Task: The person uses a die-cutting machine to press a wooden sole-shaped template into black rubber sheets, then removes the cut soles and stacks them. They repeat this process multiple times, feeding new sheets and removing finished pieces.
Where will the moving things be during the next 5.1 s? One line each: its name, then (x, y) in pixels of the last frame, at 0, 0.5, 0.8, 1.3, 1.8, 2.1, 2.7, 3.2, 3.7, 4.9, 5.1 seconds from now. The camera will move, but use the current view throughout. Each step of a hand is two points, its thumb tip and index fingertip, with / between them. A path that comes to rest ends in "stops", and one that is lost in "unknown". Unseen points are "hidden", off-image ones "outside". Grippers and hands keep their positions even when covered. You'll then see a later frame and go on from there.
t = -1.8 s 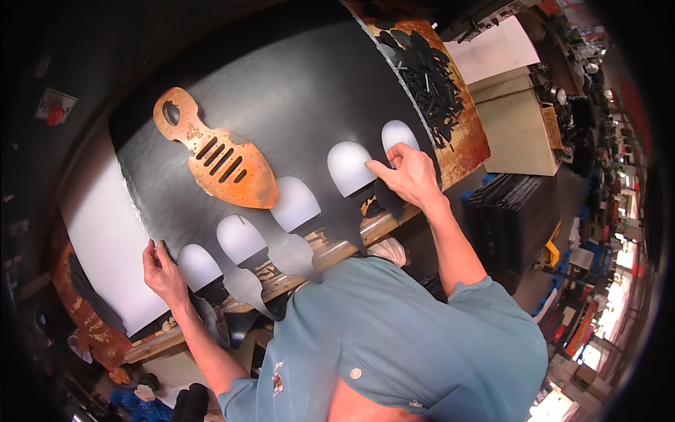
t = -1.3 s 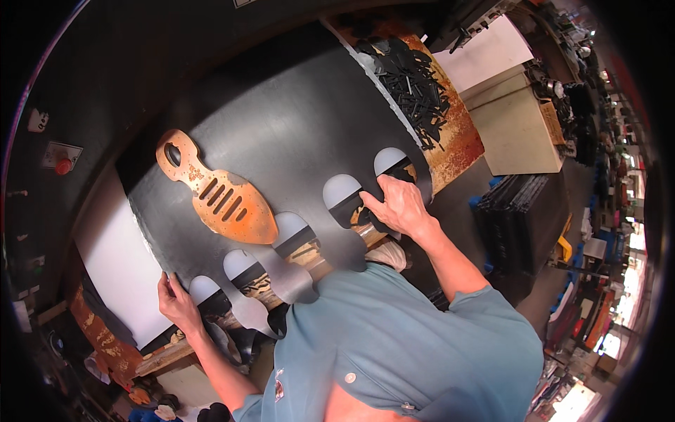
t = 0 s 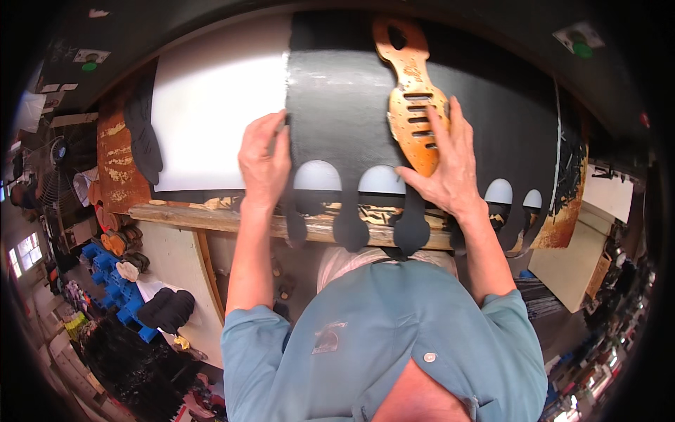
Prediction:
orange wooden sole-shaped cutting die: (416, 98) (345, 76) (331, 72) (311, 82) (311, 82) (311, 82) (311, 82) (311, 82) (314, 148) (370, 231) (417, 204)
large black rubber sheet: (448, 111) (424, 106) (419, 104) (436, 113) (410, 109) (428, 96) (409, 90) (411, 107) (404, 160) stops
black slotted rubber sole: hidden hidden hidden hidden hidden hidden hidden hidden hidden (264, 255) (244, 245)
sliding press table with white cutting board: (219, 111) (219, 111) (219, 111) (215, 114) (202, 124) (195, 111) (198, 105) (206, 144) (208, 177) stops
left hand: (282, 131)/(282, 113) (290, 134)/(288, 108) (294, 136)/(283, 103) (316, 187)/(315, 176) (333, 152)/(328, 150) (334, 108)/(325, 111) (337, 114)/(329, 114) (328, 209)/(327, 203) (288, 216)/(282, 197) (243, 234)/(257, 227) (237, 233)/(241, 221)
right hand: (410, 167)/(433, 108) (337, 138)/(350, 89) (315, 123)/(328, 78) (372, 113)/(390, 84) (568, 87)/(561, 89) (472, 119)/(475, 125) (475, 126)/(477, 129) (381, 154)/(396, 127) (300, 210)/(316, 152) (401, 295)/(396, 219) (418, 274)/(439, 208)

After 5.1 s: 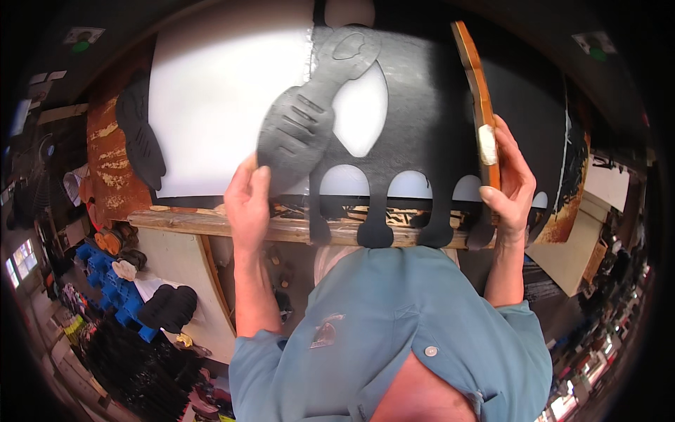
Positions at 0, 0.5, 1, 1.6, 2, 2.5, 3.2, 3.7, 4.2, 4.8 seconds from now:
orange wooden sole-shaped cutting die: (480, 111) (467, 92) (467, 92) (467, 92) (467, 92) (454, 86) (420, 73) (388, 77) stops
large black rubber sheet: (438, 111) (438, 111) (438, 111) (438, 111) (438, 111) (438, 111) (438, 111) (438, 111) (444, 150) (433, 166)
black slotted rubber sole: (313, 108) (347, 117) (368, 149) (139, 128) (140, 121) stops
sliding press table with white cutting board: (224, 105) (224, 105) (224, 105) (224, 105) (224, 105) (224, 105) (224, 105) (223, 119) (220, 151) (228, 184)
small black rubber offcut: (348, 46) (353, 55) (380, 83) (523, 101) hidden hidden hidden hidden hidden hidden
left hand: (257, 165)/(262, 154) (313, 141)/(321, 118) (350, 155)/(376, 115) (140, 138)/(132, 142) (150, 132)/(144, 123) (321, 99)/(316, 71) (356, 102)/(348, 77) (389, 204)/(387, 207) (390, 179)/(379, 187) (416, 181)/(399, 186)
right hand: (483, 191)/(490, 128) (418, 122)/(434, 84) (392, 76)/(381, 73) (538, 106)/(527, 97) (493, 153)/(516, 123) (434, 150)/(458, 100) (406, 125)/(422, 81) (456, 127)/(464, 110) (575, 153)/(569, 153) (491, 183)/(492, 181)

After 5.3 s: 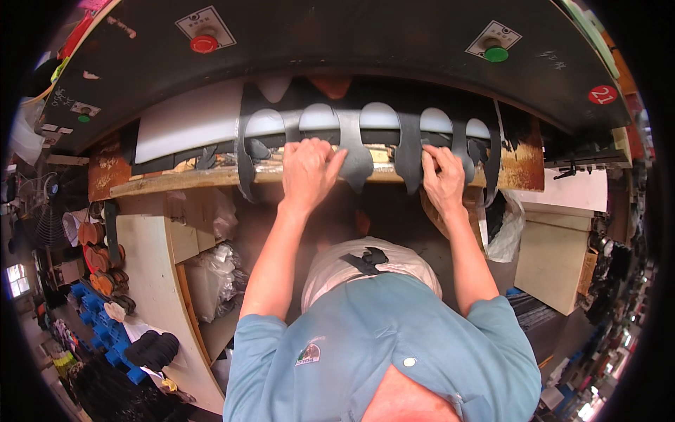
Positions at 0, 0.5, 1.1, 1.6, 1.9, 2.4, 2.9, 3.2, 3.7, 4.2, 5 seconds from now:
orange wooden sole-shaped cutting die: (331, 85) (326, 79) (351, 65) (345, 64) (352, 59) (343, 46) (343, 46) (343, 46) (343, 46) (362, 58) (369, 84)
large black rubber sheet: (364, 100) (348, 81) stops
black slotted rubber sole: hidden hidden (324, 58) (322, 69) (270, 80) (275, 73) (284, 85) (157, 104) (141, 100) stops
sliding press table with white cutting board: (190, 121) (200, 92) stops
small black rubber offcut: hidden hidden hidden hidden (297, 56) (297, 61) (325, 62) (400, 75) hidden hidden hidden
left hand: (342, 157)/(328, 162) (291, 117)/(291, 107) (321, 118)/(309, 90) (313, 114)/(316, 110) (242, 133)/(247, 129) (266, 117)/(274, 108) (273, 98)/(285, 89) (157, 114)/(155, 111) (156, 112)/(150, 109) (249, 101)/(244, 82) (281, 157)/(282, 156)
right hand: (426, 158)/(425, 151) (318, 111)/(339, 78) (352, 86)/(357, 68) (358, 91)/(354, 74) (372, 98)/(371, 77) (338, 89)/(350, 64) (334, 50)/(328, 58) (408, 66)/(399, 70) (419, 115)/(441, 96) (364, 114)/(378, 82) (439, 116)/(447, 108)

